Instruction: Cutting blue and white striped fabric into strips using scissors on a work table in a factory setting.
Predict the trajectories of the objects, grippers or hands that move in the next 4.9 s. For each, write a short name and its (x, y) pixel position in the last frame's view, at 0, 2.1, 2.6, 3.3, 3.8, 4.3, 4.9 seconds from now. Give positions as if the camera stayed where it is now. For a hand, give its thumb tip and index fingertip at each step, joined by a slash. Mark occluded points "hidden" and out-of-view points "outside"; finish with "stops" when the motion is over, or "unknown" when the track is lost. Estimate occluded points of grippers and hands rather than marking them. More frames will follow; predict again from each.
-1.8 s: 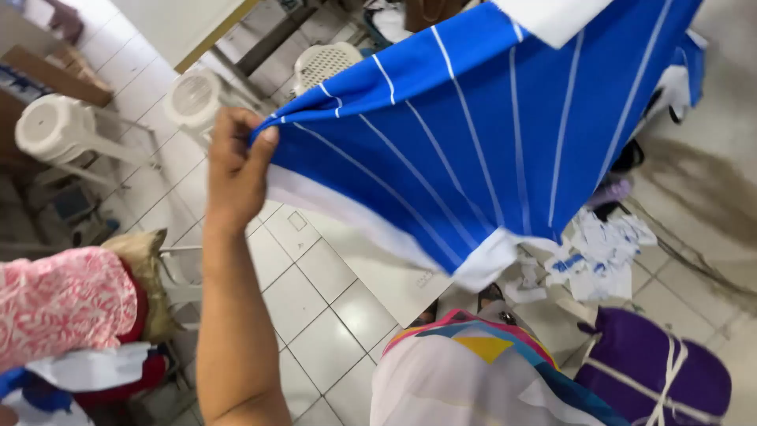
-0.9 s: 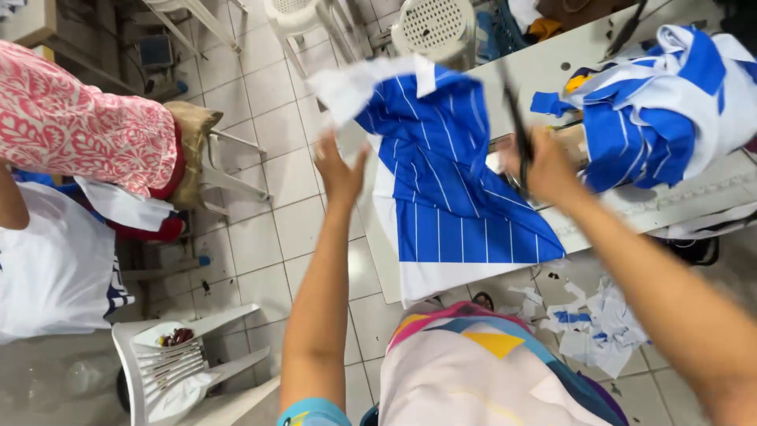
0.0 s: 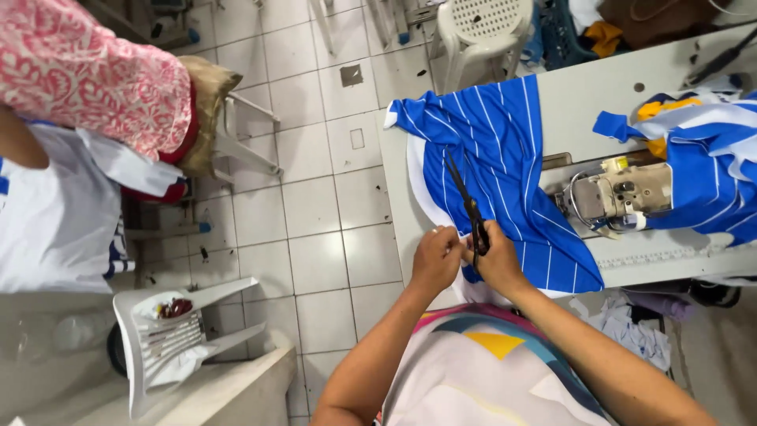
blue and white striped fabric panel: (491, 189) (418, 157) (392, 59) (449, 158) (462, 178) (468, 185) (469, 187)
black scissors: (470, 207) hidden outside (570, 157) (529, 246) (552, 290) (542, 271)
left hand: (463, 239)/(455, 251) (175, 241)/(162, 223) (224, 51)/(230, 39) (316, 273)/(319, 262) (451, 251)/(435, 215) (458, 279)/(433, 228) (457, 282)/(434, 231)

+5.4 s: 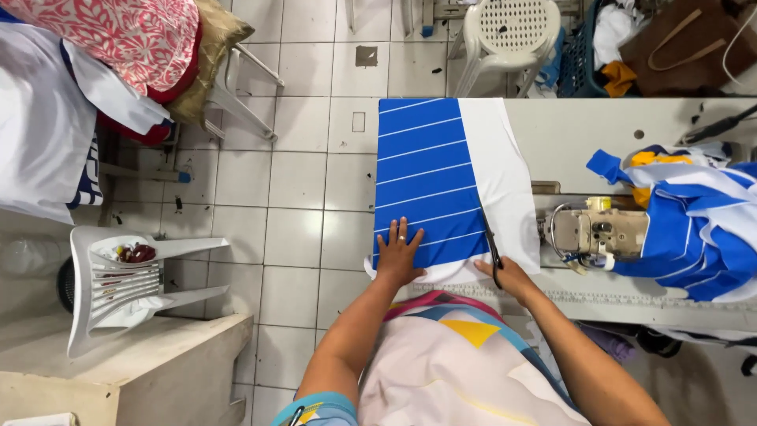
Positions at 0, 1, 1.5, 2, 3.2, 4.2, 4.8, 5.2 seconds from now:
blue and white striped fabric panel: (447, 187) (435, 180) (439, 177) (444, 193) (432, 197) (424, 185) (418, 186) (413, 188)
black scissors: (490, 243) (474, 165) (475, 144) (502, 262) (481, 213) (477, 183) (456, 169) (448, 155)
left hand: (425, 276)/(423, 232) (423, 274)/(422, 230) (418, 257)/(420, 228) (456, 282)/(457, 283) (419, 285)/(412, 231) (423, 277)/(422, 246) (411, 244)/(408, 202) (410, 245)/(406, 203)
right hand: (472, 265)/(492, 277) (459, 180)/(477, 196) (459, 169)/(477, 179) (492, 288)/(503, 298) (467, 233)/(485, 248) (465, 204)/(473, 212) (440, 196)/(466, 202) (431, 180)/(459, 187)

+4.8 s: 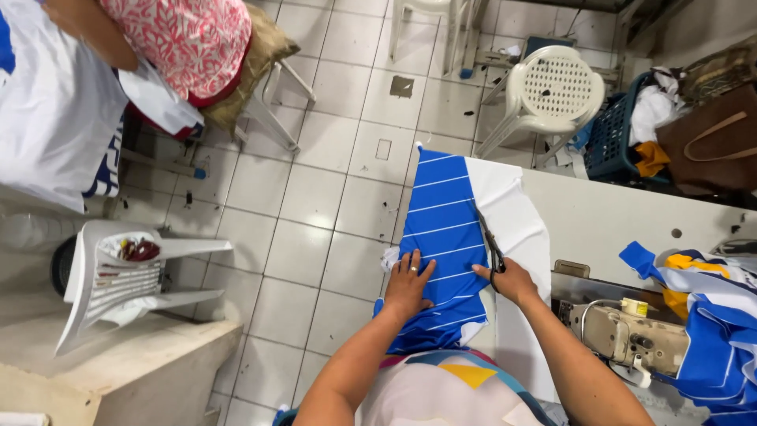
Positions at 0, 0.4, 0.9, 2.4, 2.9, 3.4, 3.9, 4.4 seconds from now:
blue and white striped fabric panel: (447, 248) (442, 249) (442, 249) (431, 262) (435, 275) (450, 260) (489, 269) (500, 259)
black scissors: (490, 240) (483, 224) (478, 197) (497, 249) outside outside (529, 390) (527, 315)
wide white fabric strip: hidden hidden (519, 273) (515, 233) (535, 350) outside hidden hidden
left hand: (431, 306)/(434, 262) (429, 307)/(432, 264) (430, 308)/(433, 264) (433, 329)/(436, 286) (435, 319)/(435, 278) (509, 269)/(513, 233) (485, 322)/(486, 267) (553, 224)/(554, 185)
right hand: (470, 266)/(493, 274) (463, 248)/(488, 257) (465, 219)/(483, 233) (513, 288)/(518, 272) outside outside (524, 425)/(522, 414) (535, 358)/(542, 337)

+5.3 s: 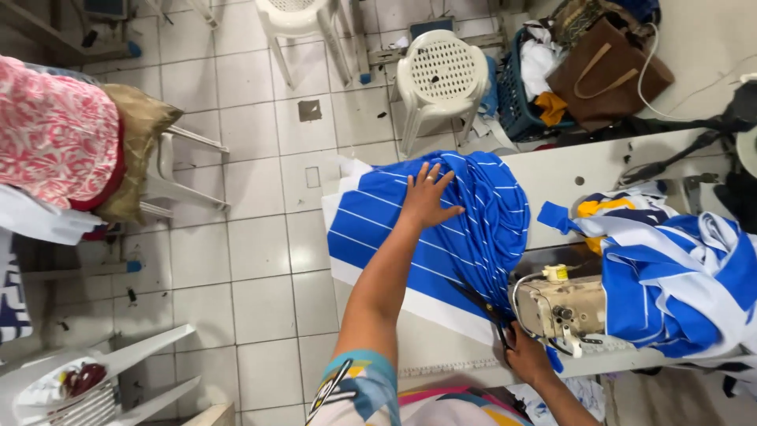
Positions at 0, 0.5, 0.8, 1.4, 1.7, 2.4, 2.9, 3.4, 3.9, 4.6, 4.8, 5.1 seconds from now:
blue and white striped fabric panel: (435, 243) (440, 253) (447, 263) (434, 261) (425, 267) (425, 275) (429, 273) (430, 258) (432, 254) (424, 252) (438, 250) (445, 268)
black scissors: (487, 310) (531, 324) (580, 330) (458, 413) (383, 398) (371, 377) (364, 315) (359, 274) (358, 239) (417, 272) (434, 296) (459, 360)
long narrow white fabric strip: hidden hidden hidden hidden hidden hidden hidden hidden (351, 263) (346, 260) (352, 267) (351, 295)
left hand: (462, 209)/(453, 172) (446, 359)/(425, 316) (452, 380)/(437, 338) (374, 407)/(363, 367) (353, 402)/(354, 361) (345, 415)/(353, 370) (348, 405)/(355, 372) (345, 382)/(355, 367) (348, 379)/(357, 366) (349, 352)/(356, 339) (358, 378)/(366, 366) (381, 410)/(382, 384)
right hand: (506, 349)/(510, 323) (555, 352)/(551, 345) (597, 360)/(594, 327) outside outside (352, 401)/(368, 420) (345, 331)/(365, 345) (345, 289)/(363, 301) (342, 243)/(359, 259) (434, 305)/(440, 294) (448, 329)/(455, 319) (471, 372)/(475, 351)

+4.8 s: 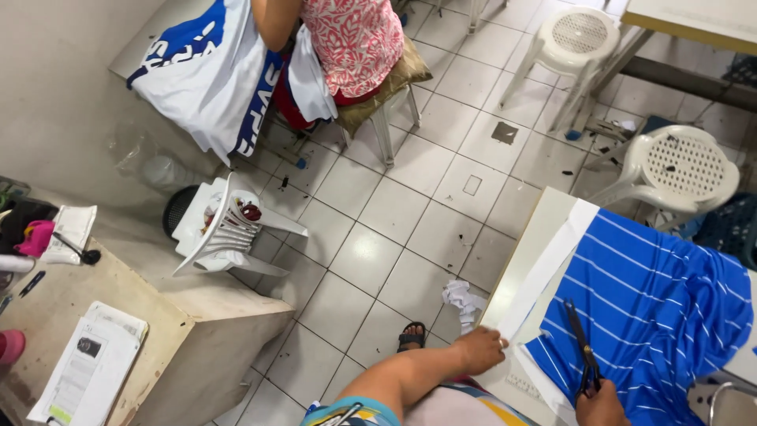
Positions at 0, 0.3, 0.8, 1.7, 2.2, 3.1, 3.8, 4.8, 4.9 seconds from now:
blue and white striped fabric panel: (639, 314) (630, 334) (633, 342) (637, 340) (637, 330) (642, 342) (638, 350) (634, 349) (630, 345)
black scissors: (584, 351) outside outside (554, 331) (566, 288) (602, 352) outside (551, 335) (550, 336)
long narrow white fabric strip: (544, 272) (543, 292) (543, 293) (544, 296) (542, 281) (550, 276) hidden hidden hidden
left hand: (489, 364)/(498, 360) (519, 401)/(519, 383) (500, 401)/(526, 368) (502, 387)/(510, 364) (496, 377)/(505, 365) (512, 346)/(520, 342) (521, 396)/(537, 372) (507, 390)/(527, 372) (506, 388)/(525, 372)
right hand: (585, 390)/(594, 387) outside outside (541, 336)/(538, 359) (545, 292)/(554, 314) (613, 396)/(625, 382) outside (532, 355)/(549, 374) (533, 357)/(549, 374)

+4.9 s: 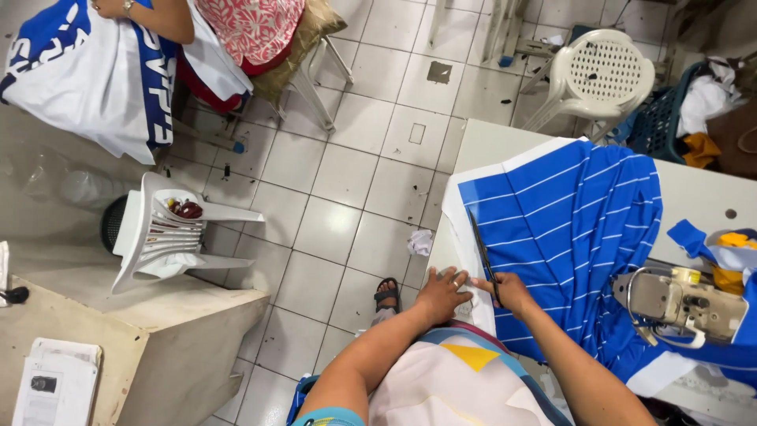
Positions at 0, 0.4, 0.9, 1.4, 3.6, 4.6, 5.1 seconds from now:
blue and white striped fabric panel: (556, 248) (562, 241) (556, 245) (555, 252) (646, 128) (556, 231) (550, 231)
black scissors: (485, 258) (468, 171) (537, 290) (513, 300) hidden (562, 276) (545, 321)
short narrow white fabric strip: (467, 248) (460, 258) (377, 280) (408, 205) (381, 255) stops
left hand: (454, 314)/(470, 295) (455, 317)/(468, 295) (385, 270)/(362, 257) (440, 263)/(443, 237) (428, 162)/(405, 169) (445, 291)/(440, 281) (433, 306)/(425, 308)
right hand: (472, 280)/(489, 292) (453, 194)/(472, 207) (550, 328)/(557, 313) (514, 334)/(520, 326) unknown

